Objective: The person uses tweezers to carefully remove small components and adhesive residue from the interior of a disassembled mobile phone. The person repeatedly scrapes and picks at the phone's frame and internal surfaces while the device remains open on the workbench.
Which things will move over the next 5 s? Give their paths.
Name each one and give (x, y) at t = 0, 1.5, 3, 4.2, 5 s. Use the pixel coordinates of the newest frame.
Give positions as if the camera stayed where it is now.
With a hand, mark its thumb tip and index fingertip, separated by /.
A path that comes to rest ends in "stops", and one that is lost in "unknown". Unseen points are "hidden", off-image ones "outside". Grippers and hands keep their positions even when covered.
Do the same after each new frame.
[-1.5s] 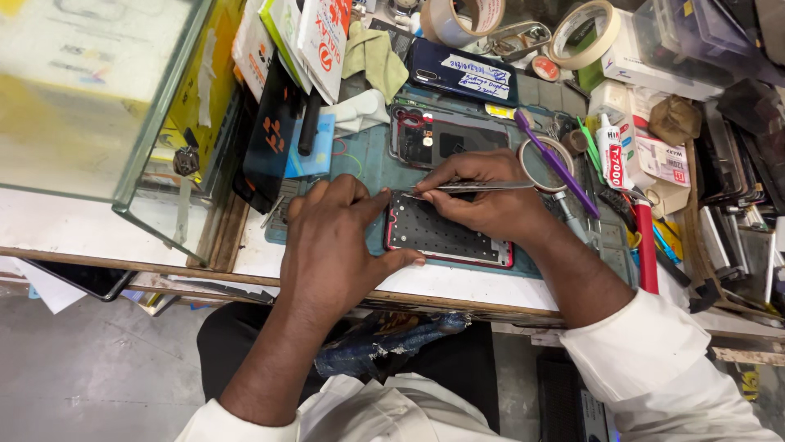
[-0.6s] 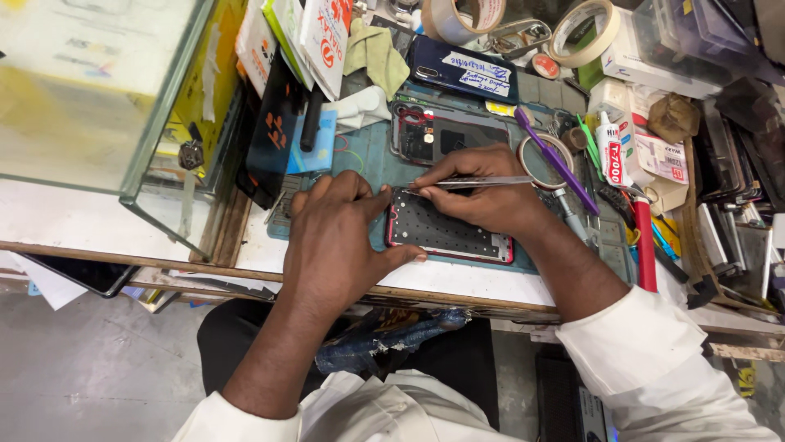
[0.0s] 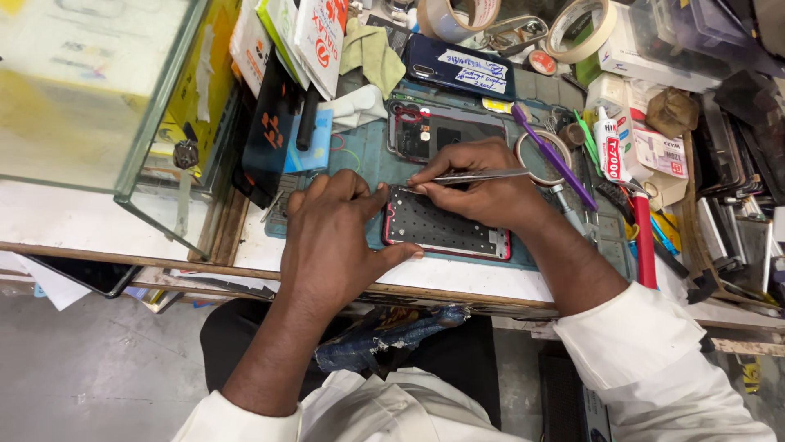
metal tweezers: (472, 177) (476, 182) (481, 185) (492, 186) (568, 206)
left hand: (415, 260)/(382, 192) (425, 254)/(388, 179) stops
right hand: (421, 190)/(419, 181) (432, 186)/(431, 176) (434, 195)/(431, 180) (443, 190)/(442, 178) (521, 208)/(524, 199)

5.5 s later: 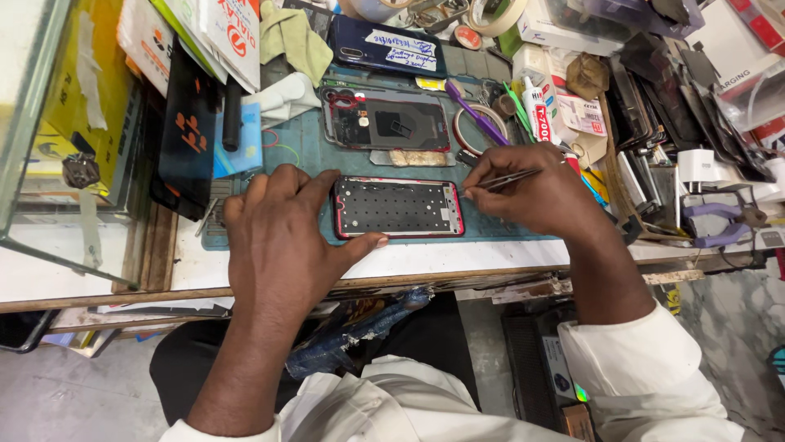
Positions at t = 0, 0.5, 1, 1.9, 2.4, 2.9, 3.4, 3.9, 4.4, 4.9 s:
metal tweezers: (513, 178) (520, 214) (524, 200) (512, 206) (527, 216) (491, 226) (434, 225) (417, 233) (418, 219) (471, 210)
left hand: (381, 246)/(333, 178) (381, 245)/(333, 177) (380, 248)/(331, 177) (378, 249)/(331, 177) (371, 256)/(333, 169) (366, 263)/(330, 169) (364, 263)/(335, 167) (365, 266)/(336, 168) (373, 260)/(341, 164) (365, 251)/(340, 161)
right hand: (471, 197)/(470, 189) (485, 234)/(483, 226) (479, 218)/(477, 210) (480, 227)/(479, 217) (477, 240)/(476, 230) (438, 244)/(439, 235) (383, 245)/(378, 232) (362, 251)/(364, 234) (363, 236)/(360, 223) (424, 239)/(423, 226)

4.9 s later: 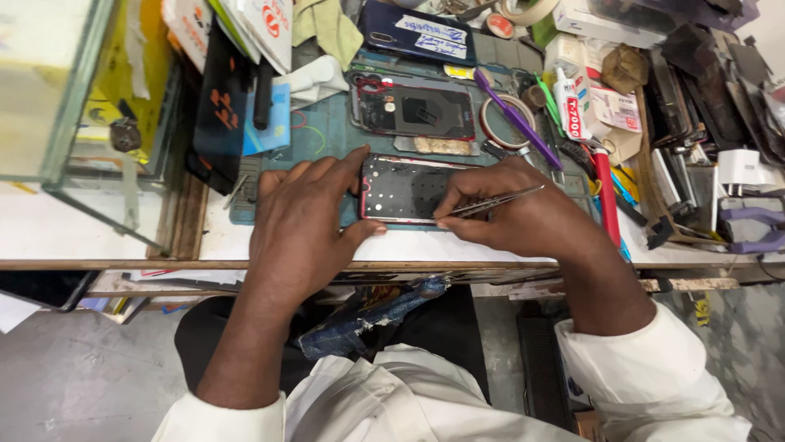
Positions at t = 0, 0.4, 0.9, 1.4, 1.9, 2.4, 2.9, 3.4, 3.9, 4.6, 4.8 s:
metal tweezers: (493, 203) (541, 204) (533, 221) (551, 224) (548, 226) (528, 237) (491, 241) (509, 231) (512, 232) (555, 251) (544, 253)
left hand: (384, 238)/(364, 147) (371, 234)/(358, 149) (371, 234)/(355, 148) (369, 235)/(354, 149) (369, 236)/(357, 149) (370, 234)/(354, 150) (371, 234)/(356, 147) (381, 233)/(366, 150) (385, 234)/(369, 150) (366, 239)/(358, 154) (365, 241)/(357, 150)
right hand: (443, 229)/(443, 216) (495, 232)/(492, 221) (479, 236)/(474, 227) (495, 238)/(493, 228) (492, 238)/(489, 227) (468, 241)/(475, 230) (432, 242)/(433, 230) (447, 235)/(449, 222) (453, 237)/(454, 226) (502, 244)/(501, 232) (493, 249)/(496, 232)

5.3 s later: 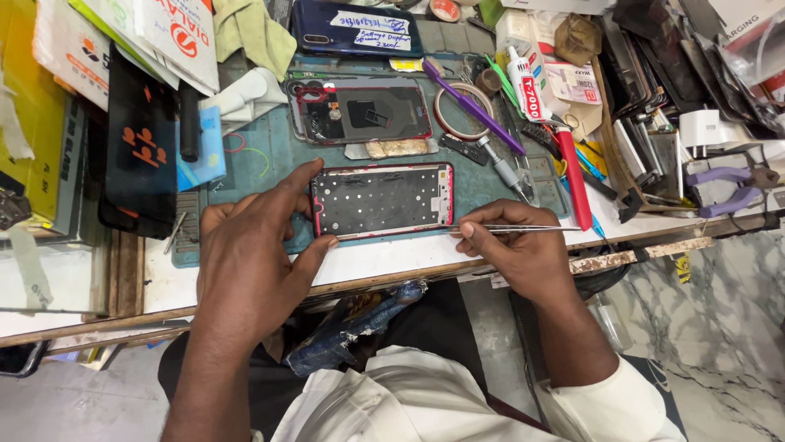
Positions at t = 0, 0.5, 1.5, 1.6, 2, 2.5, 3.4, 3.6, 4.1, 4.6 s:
metal tweezers: (515, 228) (505, 235) (479, 233) (481, 231) (460, 236) (460, 235) (449, 235) (446, 235) (415, 225) (412, 216)
left hand: (335, 250)/(313, 162) (337, 249)/(318, 161) (339, 248)/(324, 162) (339, 248)/(327, 162) (343, 245)/(328, 160) (343, 245)/(328, 160) (329, 235)/(327, 157) (321, 233)/(328, 159) (318, 231)/(327, 156) (316, 218)/(326, 158)
right hand: (467, 227)/(465, 223) (458, 229)/(453, 228) (432, 229)/(426, 231) (434, 227)/(430, 226) (414, 236)/(410, 238) (414, 235)/(410, 237) (404, 234)/(399, 230) (401, 238)/(397, 223) (365, 224)/(363, 210) (369, 217)/(366, 203)

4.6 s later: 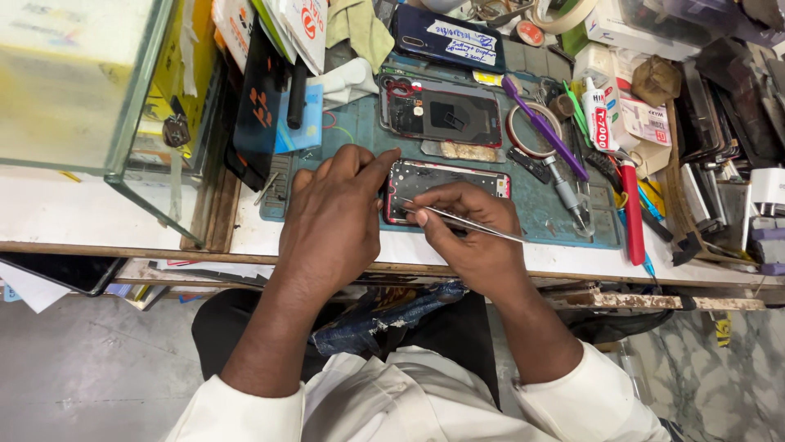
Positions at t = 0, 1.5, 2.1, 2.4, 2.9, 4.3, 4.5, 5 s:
metal tweezers: (461, 221) (455, 217) (474, 222) (469, 230) (464, 233) (496, 211) (555, 188) (553, 144)
red-edged phone frame: (446, 192) (443, 195) (449, 191) (453, 190) (451, 192) (439, 197) (434, 199) (423, 199)
left hand: (371, 206)/(392, 152) (367, 206)/(383, 160) (371, 194)/(395, 154) (381, 198)/(400, 149) (378, 200)/(396, 152) (376, 203)/(384, 153) (370, 209)/(377, 154) (357, 209)/(364, 153)
right hand: (420, 215)/(419, 201) (408, 216)/(413, 213) (430, 213)/(433, 204) (424, 220)/(425, 207) (415, 218)/(416, 208) (481, 206)/(458, 217) (527, 200)/(518, 228) (562, 141)/(583, 119)

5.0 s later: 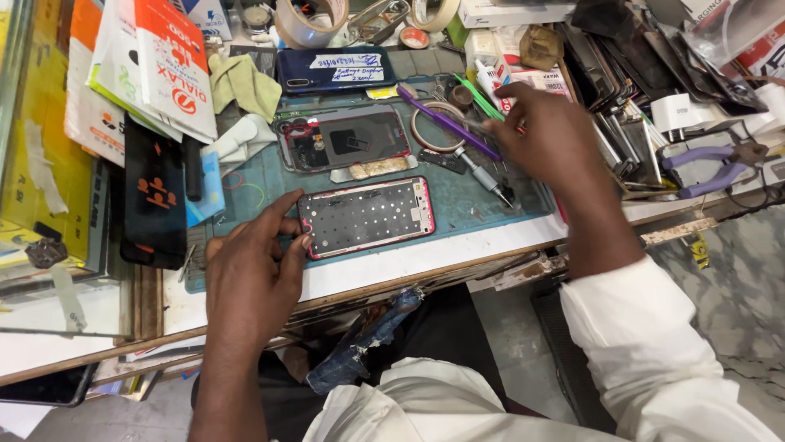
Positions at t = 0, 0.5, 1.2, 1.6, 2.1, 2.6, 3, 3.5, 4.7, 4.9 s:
red-edged phone frame: (367, 217) (360, 220) (370, 217) (373, 216) (375, 216) (377, 215) (379, 213) (383, 207) (392, 195) (394, 194)
small metal blade: hidden hidden hidden hidden hidden (493, 211) (493, 198) (405, 221) (363, 218) (365, 216)
left hand: (307, 245)/(297, 192) (301, 249)/(290, 197) (313, 246)/(301, 194) (314, 245)/(303, 191) (318, 245)/(307, 191) (320, 244)/(309, 190) (317, 243)/(312, 189) (319, 229)/(320, 181) (333, 212)/(335, 177) (335, 210)/(339, 175)
right hand: (487, 123)/(501, 97) (485, 214)/(486, 208) (492, 217)/(493, 209) (490, 215)/(498, 212) (498, 216)/(502, 212) (505, 223)/(507, 214) (496, 212)/(488, 193) (418, 224)/(406, 205) (372, 221)/(368, 215) (374, 218)/(372, 211)

